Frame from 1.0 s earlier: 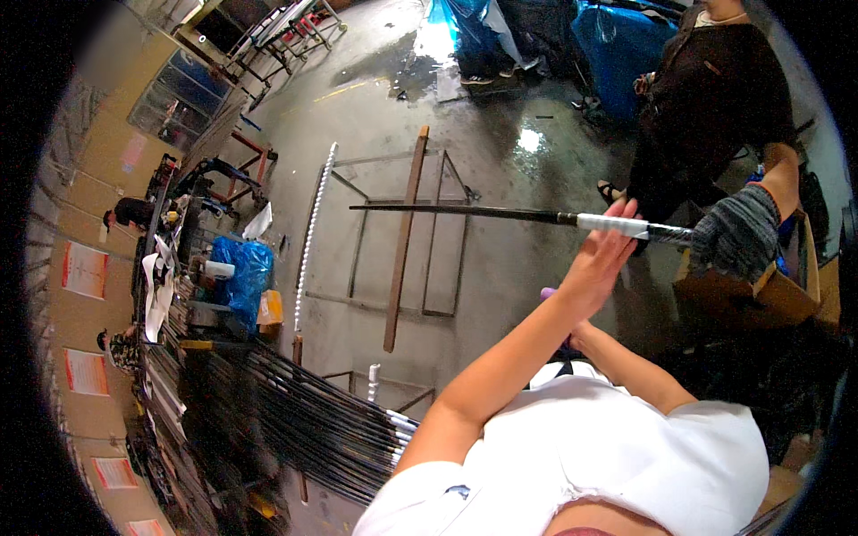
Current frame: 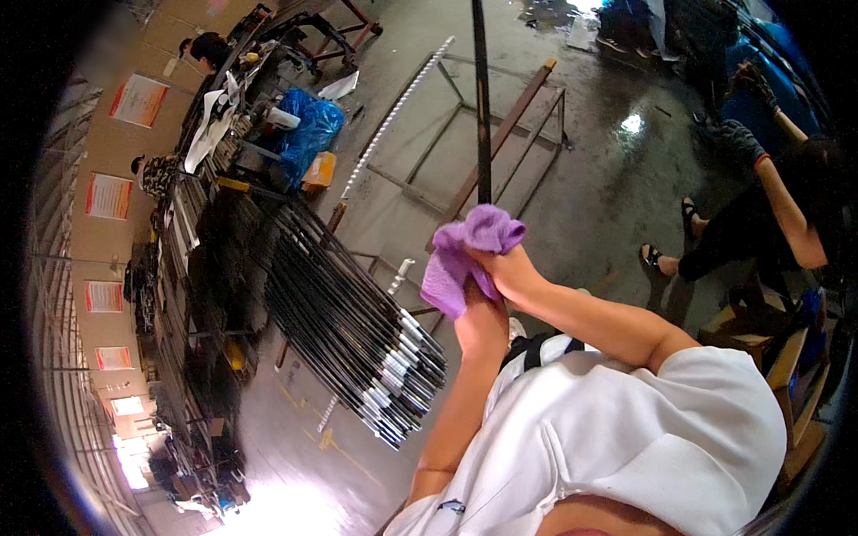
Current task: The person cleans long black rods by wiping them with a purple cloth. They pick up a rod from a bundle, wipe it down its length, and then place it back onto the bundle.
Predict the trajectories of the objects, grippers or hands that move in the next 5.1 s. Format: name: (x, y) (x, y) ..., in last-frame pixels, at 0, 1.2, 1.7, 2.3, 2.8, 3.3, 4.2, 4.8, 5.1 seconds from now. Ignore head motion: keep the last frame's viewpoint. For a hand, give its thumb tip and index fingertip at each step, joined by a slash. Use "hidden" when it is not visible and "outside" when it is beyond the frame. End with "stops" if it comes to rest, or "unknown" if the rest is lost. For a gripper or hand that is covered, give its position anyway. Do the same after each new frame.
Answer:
purple cloth: (466, 255) (442, 204) (476, 156) (478, 55) (551, 253) (546, 280) (586, 291) (603, 276) (591, 276)
long black rod with white band: (484, 147) (462, 252) (482, 215) (364, 353) (334, 338) (342, 335) hidden hidden hidden
left hand: (489, 286)/(479, 281) (482, 360)/(476, 366) (455, 431)/(446, 422) (455, 474)/(455, 483) (399, 390)/(399, 396) (409, 394)/(401, 394) (420, 333)/(416, 329) (485, 302)/(483, 300) (487, 310)/(484, 308)
right hand: (470, 237)/(469, 223) (433, 169)/(423, 176) (471, 122)/(463, 127) (466, 24)/(455, 32) (539, 234)/(533, 237) (541, 259)/(534, 264) (589, 283)/(582, 286) (605, 270)/(597, 270) (592, 271)/(586, 272)

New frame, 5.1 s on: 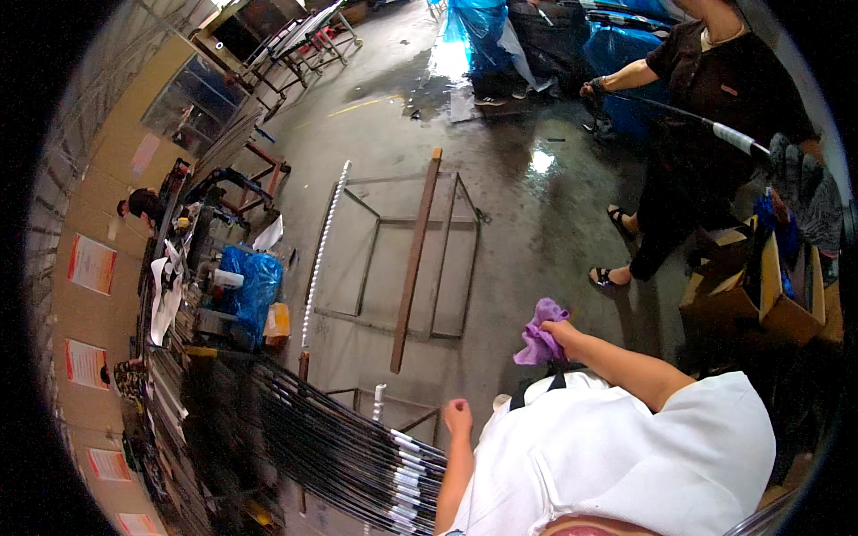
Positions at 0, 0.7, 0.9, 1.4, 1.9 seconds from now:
purple cloth: (540, 334) (560, 336) (560, 329) (594, 316) (416, 376)
long black rod with white band: (677, 113) (677, 113) (601, 271) (524, 234) (364, 321)
left hand: (465, 402)/(463, 402) (520, 344)/(523, 341) (610, 308)/(633, 271) (545, 251)/(555, 242) (452, 379)/(434, 371)
right hand: (539, 329)/(534, 332) (558, 330)/(552, 332) (569, 324)/(559, 324) (577, 308)/(563, 312) (419, 371)/(410, 362)

